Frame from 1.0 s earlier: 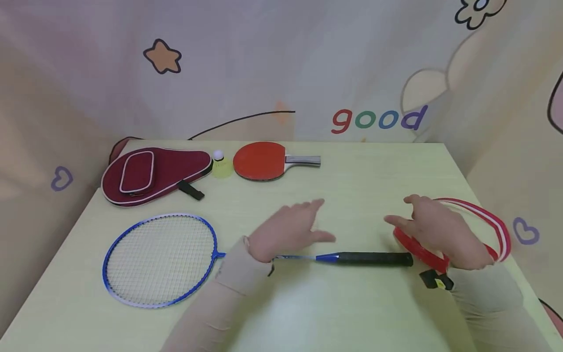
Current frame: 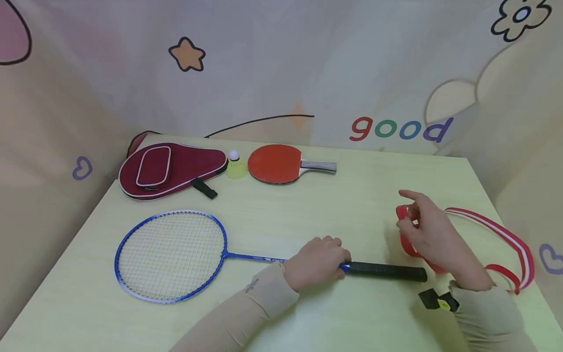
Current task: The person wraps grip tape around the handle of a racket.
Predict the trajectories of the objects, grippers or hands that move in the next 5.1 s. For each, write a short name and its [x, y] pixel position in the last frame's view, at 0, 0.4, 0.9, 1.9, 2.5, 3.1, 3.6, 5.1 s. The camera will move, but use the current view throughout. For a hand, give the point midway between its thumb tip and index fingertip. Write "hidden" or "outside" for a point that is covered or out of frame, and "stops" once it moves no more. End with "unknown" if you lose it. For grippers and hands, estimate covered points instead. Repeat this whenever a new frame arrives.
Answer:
blue badminton racket: [260, 258] [256, 244] [241, 208] [229, 192] [238, 190] [233, 181] [234, 177] [229, 151]
red grip tape: [468, 217] [405, 205] [364, 222] [357, 262] [329, 236] [348, 226] [353, 226] [352, 222]
left hand: [343, 263] [342, 242] [337, 183] [330, 160] [340, 158] [328, 153] [329, 160] [342, 139]
right hand: [395, 205] [402, 189] [370, 225] [368, 262] [363, 176] [352, 154] [342, 152] [364, 152]

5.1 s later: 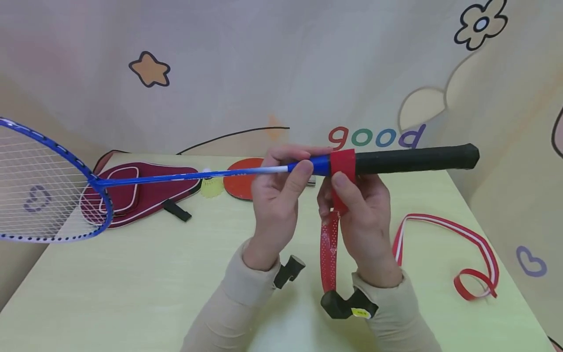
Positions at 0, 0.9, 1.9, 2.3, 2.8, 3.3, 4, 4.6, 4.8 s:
blue badminton racket: [190, 176] [183, 185] [181, 195] [184, 189] [186, 197] [194, 182] [196, 182] [188, 190] [185, 182]
left hand: [309, 161] [308, 155] [300, 158] [303, 162] [313, 165] [320, 163] [328, 164] [319, 166] [312, 163]

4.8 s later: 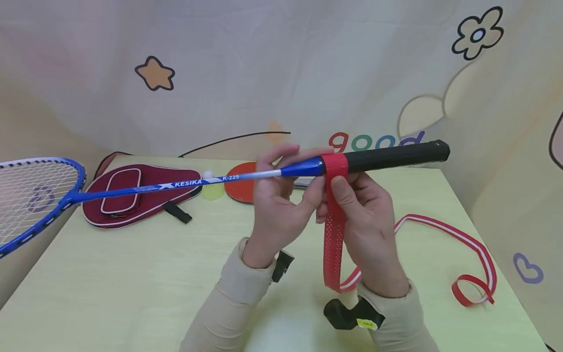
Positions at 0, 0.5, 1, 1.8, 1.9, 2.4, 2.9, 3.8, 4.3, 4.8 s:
blue badminton racket: [188, 183] [188, 180] [193, 176] [188, 175] [188, 176] [190, 177] [190, 173] [196, 160] [187, 173] [187, 174]
red grip tape: [333, 241] [334, 239] [334, 237] [337, 238] [338, 238] [339, 235] [337, 231] [338, 227] stops
left hand: [313, 166] [308, 165] [312, 165] [309, 165] [310, 165] [307, 166] [306, 165] [303, 155] [297, 154] [293, 158]

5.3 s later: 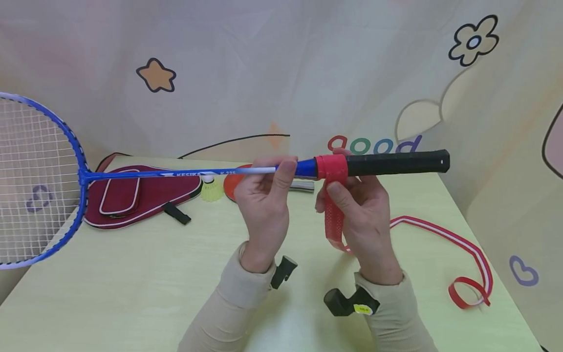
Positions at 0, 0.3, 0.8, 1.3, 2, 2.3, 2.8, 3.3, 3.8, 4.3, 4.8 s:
blue badminton racket: [187, 173] [199, 167] [194, 175] [192, 174] [190, 179] [198, 170] [189, 167] [187, 167] [186, 168] [186, 168] [183, 164]

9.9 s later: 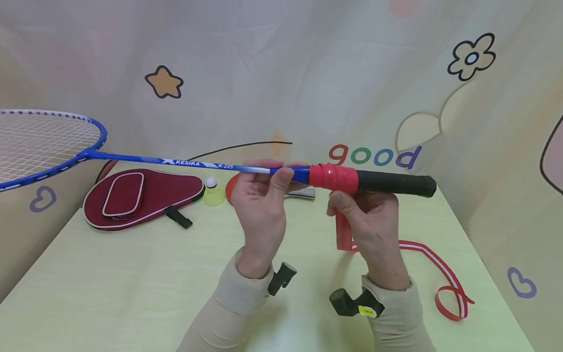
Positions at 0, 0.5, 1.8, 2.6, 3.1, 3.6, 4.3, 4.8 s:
blue badminton racket: [188, 163] [191, 166] [213, 165] [202, 165] [197, 164] [200, 163] [202, 176] [195, 184]
red grip tape: [342, 221] [344, 220] [361, 217] [348, 214] [345, 213] [347, 214] [358, 211] [353, 212]
left hand: [289, 169] [298, 169] [257, 158] [250, 156] [247, 156] [248, 157] [290, 158] [305, 175]
right hand: [338, 184] [340, 182] [359, 175] [346, 179] [347, 177] [352, 177] [364, 175] [354, 177]

